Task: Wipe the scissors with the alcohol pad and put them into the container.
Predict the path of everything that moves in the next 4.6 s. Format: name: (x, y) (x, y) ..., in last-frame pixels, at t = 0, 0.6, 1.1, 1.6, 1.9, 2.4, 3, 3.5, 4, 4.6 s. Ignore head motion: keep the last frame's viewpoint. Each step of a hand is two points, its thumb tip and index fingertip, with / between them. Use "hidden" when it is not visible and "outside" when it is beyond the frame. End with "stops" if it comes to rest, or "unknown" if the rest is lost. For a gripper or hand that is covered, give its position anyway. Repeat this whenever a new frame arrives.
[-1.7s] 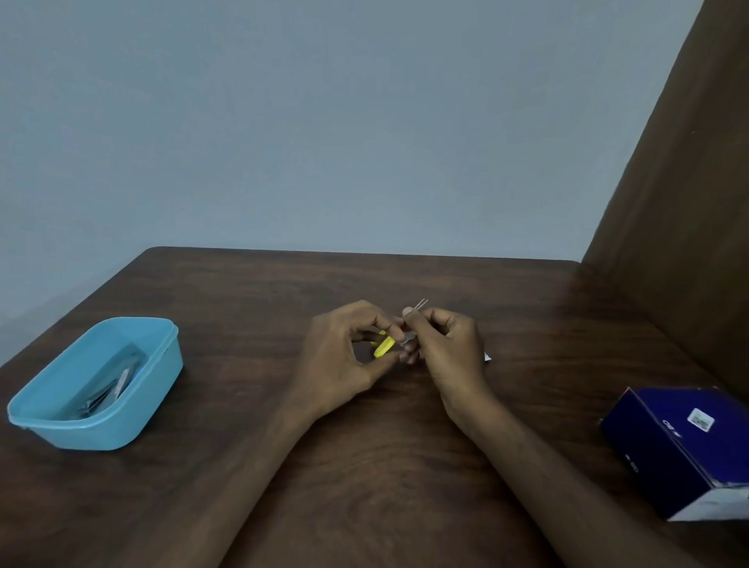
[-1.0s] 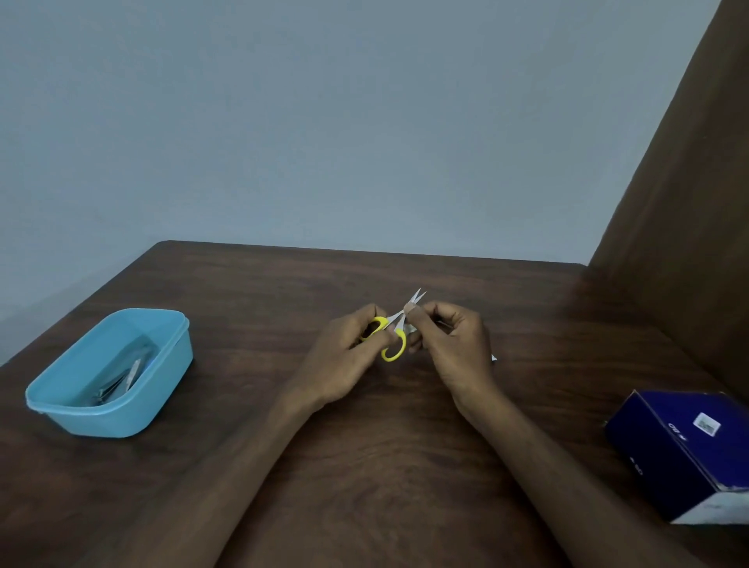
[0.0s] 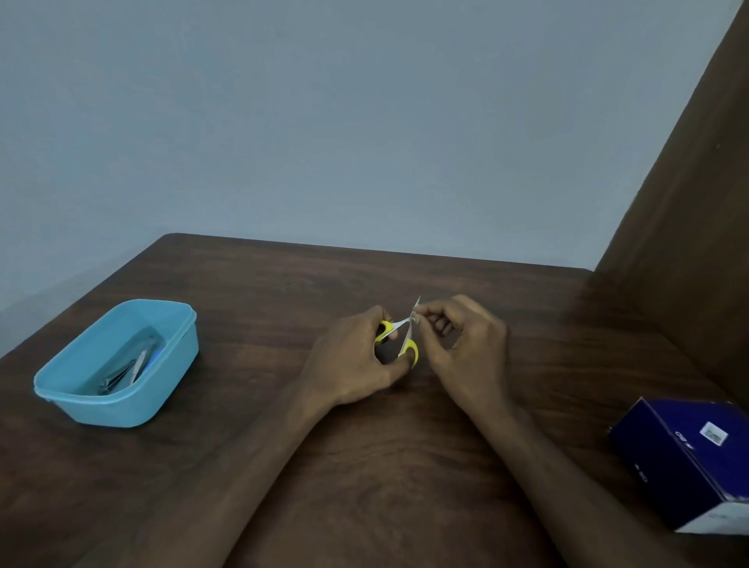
small yellow-handled scissors: (405, 328) (407, 333) (412, 334) (412, 334) (415, 338) (412, 331) (404, 323) (397, 323) (388, 317) (390, 318)
white alcohol pad: (413, 316) (413, 312) (422, 318) (439, 308) (430, 310) (447, 297) (407, 339) (405, 333) (407, 335) (411, 324)
left hand: (411, 350)/(386, 338) (414, 354)/(384, 344) (416, 355)/(392, 339) (416, 355)/(393, 339) (419, 357)/(395, 339) (420, 351)/(393, 340) (415, 342)/(388, 332) (393, 302)/(393, 327) (390, 301)/(385, 320) (391, 305)/(385, 320)
right hand: (422, 317)/(420, 313) (427, 314)/(422, 307) (426, 322)/(430, 321) (445, 314)/(447, 309) (433, 315)/(432, 309) (458, 304)/(457, 300) (414, 340)/(415, 339) (416, 339)/(412, 334) (411, 344)/(411, 341) (421, 319)/(421, 320)

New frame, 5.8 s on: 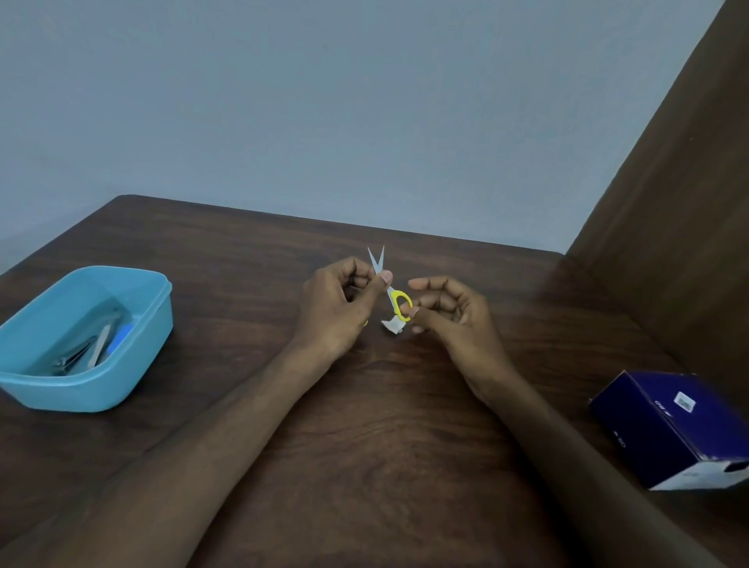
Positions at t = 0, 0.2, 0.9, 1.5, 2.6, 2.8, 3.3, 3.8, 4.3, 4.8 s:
small yellow-handled scissors: (384, 287) (374, 278) (387, 286) (393, 291) (393, 270) (393, 270) (416, 285) (419, 290) stops
white alcohol pad: (393, 324) (393, 324) (414, 286) (406, 305) (436, 263) (437, 265) (444, 267) (444, 268) (434, 287) (439, 280)
left hand: (386, 272)/(379, 290) (371, 259)/(369, 279) (389, 273)/(379, 290) (398, 280)/(388, 294) (391, 265)/(392, 274) (390, 266)/(392, 270) (410, 289)/(407, 292) (420, 296)/(418, 303) stops
right hand: (406, 309)/(412, 290) (412, 313)/(412, 306) (424, 283)/(423, 289) (407, 306)/(409, 292) (432, 276)/(436, 264) (433, 275)/(431, 267) (438, 266)/(420, 269) (433, 267)/(433, 275) (430, 282)/(432, 286) (442, 278)/(446, 274)

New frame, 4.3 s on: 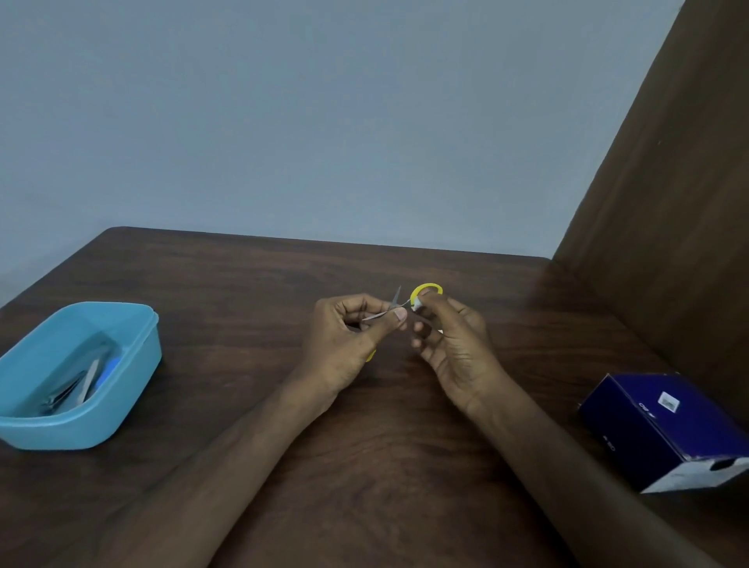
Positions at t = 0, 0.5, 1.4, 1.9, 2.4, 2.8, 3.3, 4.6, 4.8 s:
small yellow-handled scissors: (401, 309) (401, 310) (383, 301) (384, 302) (381, 293) (394, 297) (401, 312) (407, 320) (405, 312)
white alcohol pad: (417, 303) (422, 296) (406, 318) (390, 329) (394, 328) (424, 297) (430, 294) (433, 304) (433, 306)
left hand: (399, 311)/(397, 323) (400, 313)/(398, 318) (373, 296)/(376, 299) (377, 298)/(378, 299) (370, 290)/(372, 288) (382, 305)/(382, 302) (402, 318)/(396, 330) (403, 329)/(393, 332) (401, 320)/(391, 326)
right hand: (414, 298)/(414, 303) (425, 294)/(429, 289) (410, 314)/(422, 309) (394, 324)/(404, 310) (388, 326)/(406, 308) (414, 301)/(427, 286) (417, 301)/(423, 286) (434, 310)/(428, 281) (431, 301)/(448, 271)

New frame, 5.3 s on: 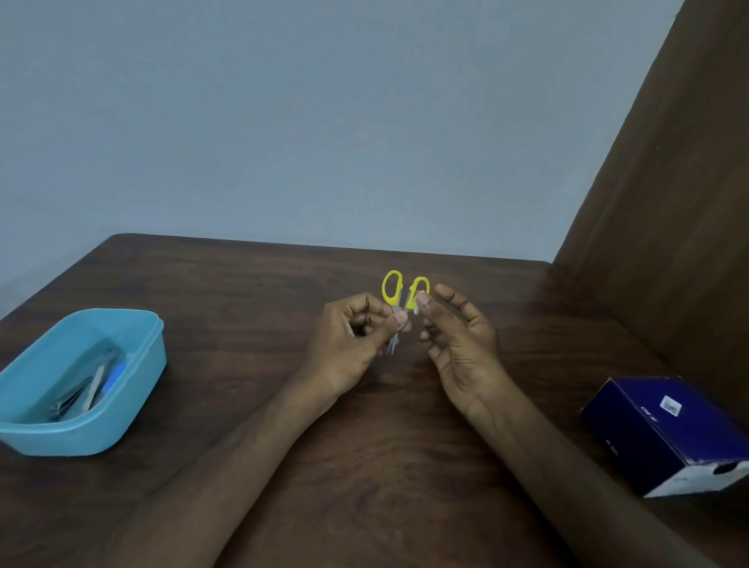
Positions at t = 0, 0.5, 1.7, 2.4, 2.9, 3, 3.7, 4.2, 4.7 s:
small yellow-handled scissors: (401, 308) (404, 313) (404, 315) (400, 323) (403, 322) (406, 324) (391, 308) stops
white alcohol pad: (418, 303) (450, 283) (449, 288) (405, 302) (396, 313) (416, 297) (420, 299) (390, 322) (423, 304)
left hand: (402, 315)/(396, 324) (402, 319)/(396, 328) (409, 329)/(387, 314) (407, 329)/(394, 333) (409, 336)/(397, 339) (410, 334)/(400, 335) (390, 309)/(385, 307) (393, 326)/(395, 310) (382, 317)/(384, 309)
right hand: (415, 305)/(432, 293) (451, 289)/(456, 280) (456, 288)/(456, 283) (415, 302)/(414, 295) (403, 311)/(402, 306) (422, 294)/(421, 289) (425, 302)/(428, 303) (396, 323)/(395, 319) (427, 303)/(428, 302)

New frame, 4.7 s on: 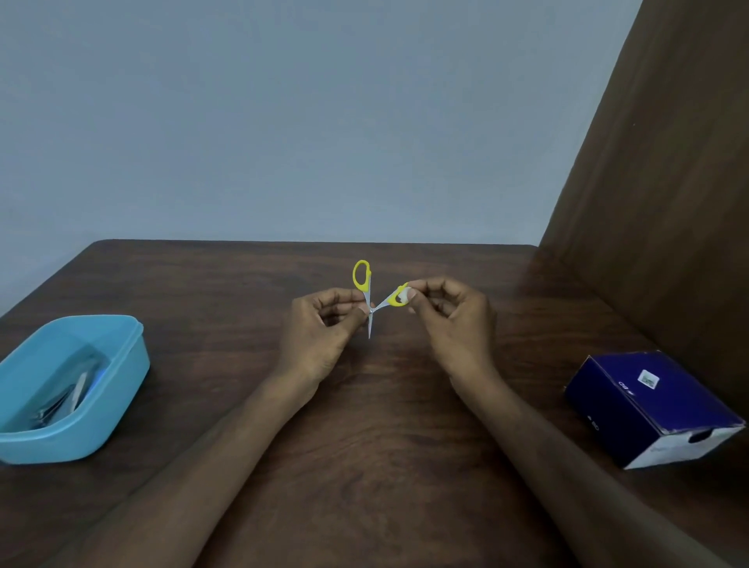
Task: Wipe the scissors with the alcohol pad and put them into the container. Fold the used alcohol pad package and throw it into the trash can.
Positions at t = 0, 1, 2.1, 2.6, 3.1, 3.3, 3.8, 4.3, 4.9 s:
small yellow-handled scissors: (373, 302) (380, 302) (336, 315) (47, 341) (49, 397) (47, 399) hidden hidden hidden
white alcohol pad: (404, 294) (407, 293) (366, 320) (331, 359) (346, 352) (344, 353) (371, 324) (472, 286) (413, 288)
printed alcohol pad wrapper: (440, 329) (440, 329) (440, 329) (440, 329) (440, 329) (440, 329) (440, 329) (436, 331) (354, 314)
left hand: (364, 310)/(365, 301) (377, 310)/(376, 297) (333, 307)/(331, 295) (53, 325)/(43, 312) (72, 378)/(8, 362) (67, 377)/(7, 370) (248, 291)/(235, 300) (450, 326)/(430, 316) (383, 317)/(365, 327)
right hand: (408, 293)/(409, 291) (408, 290)/(410, 290) (371, 317)/(372, 318) (336, 356)/(338, 355) (349, 348)/(349, 347) (346, 349)/(347, 348) (376, 320)/(379, 314) (478, 284)/(478, 284) (413, 287)/(420, 292)

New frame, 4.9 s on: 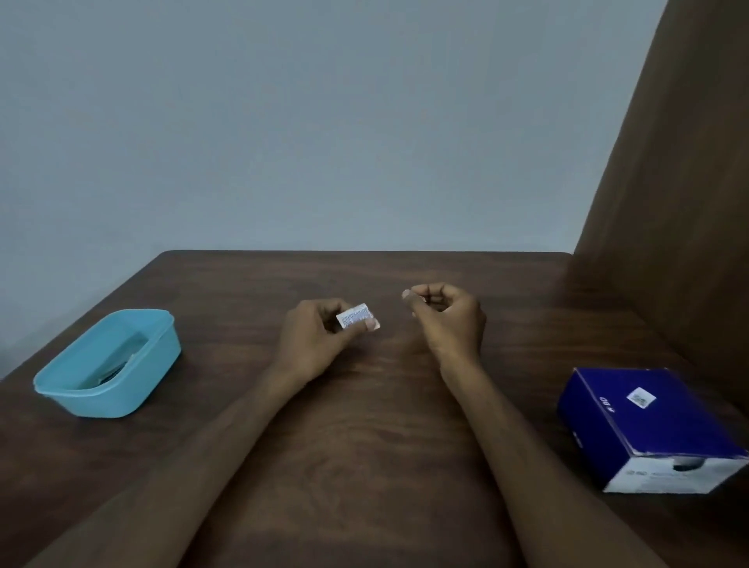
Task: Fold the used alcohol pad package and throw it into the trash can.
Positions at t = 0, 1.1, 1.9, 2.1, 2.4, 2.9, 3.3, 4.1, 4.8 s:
white alcohol pad: (406, 294) (397, 303) (397, 299) (395, 295) (399, 290) (386, 298) (383, 299) (377, 305) (377, 303)
left hand: (373, 320)/(357, 329) (358, 308)/(357, 315) (368, 310)/(358, 320) (370, 309)/(355, 322) (370, 309)/(358, 319) (371, 313)/(356, 322) (374, 322)/(362, 327) (374, 327)/(363, 322) (357, 303)/(357, 299)
right hand: (406, 293)/(413, 297) (409, 304)/(402, 298) (393, 303)/(402, 296) (394, 295)/(396, 294) (393, 291)/(394, 296) (382, 298)/(385, 302) (381, 299)/(378, 301) (377, 306)/(373, 303) (374, 306)/(368, 312)

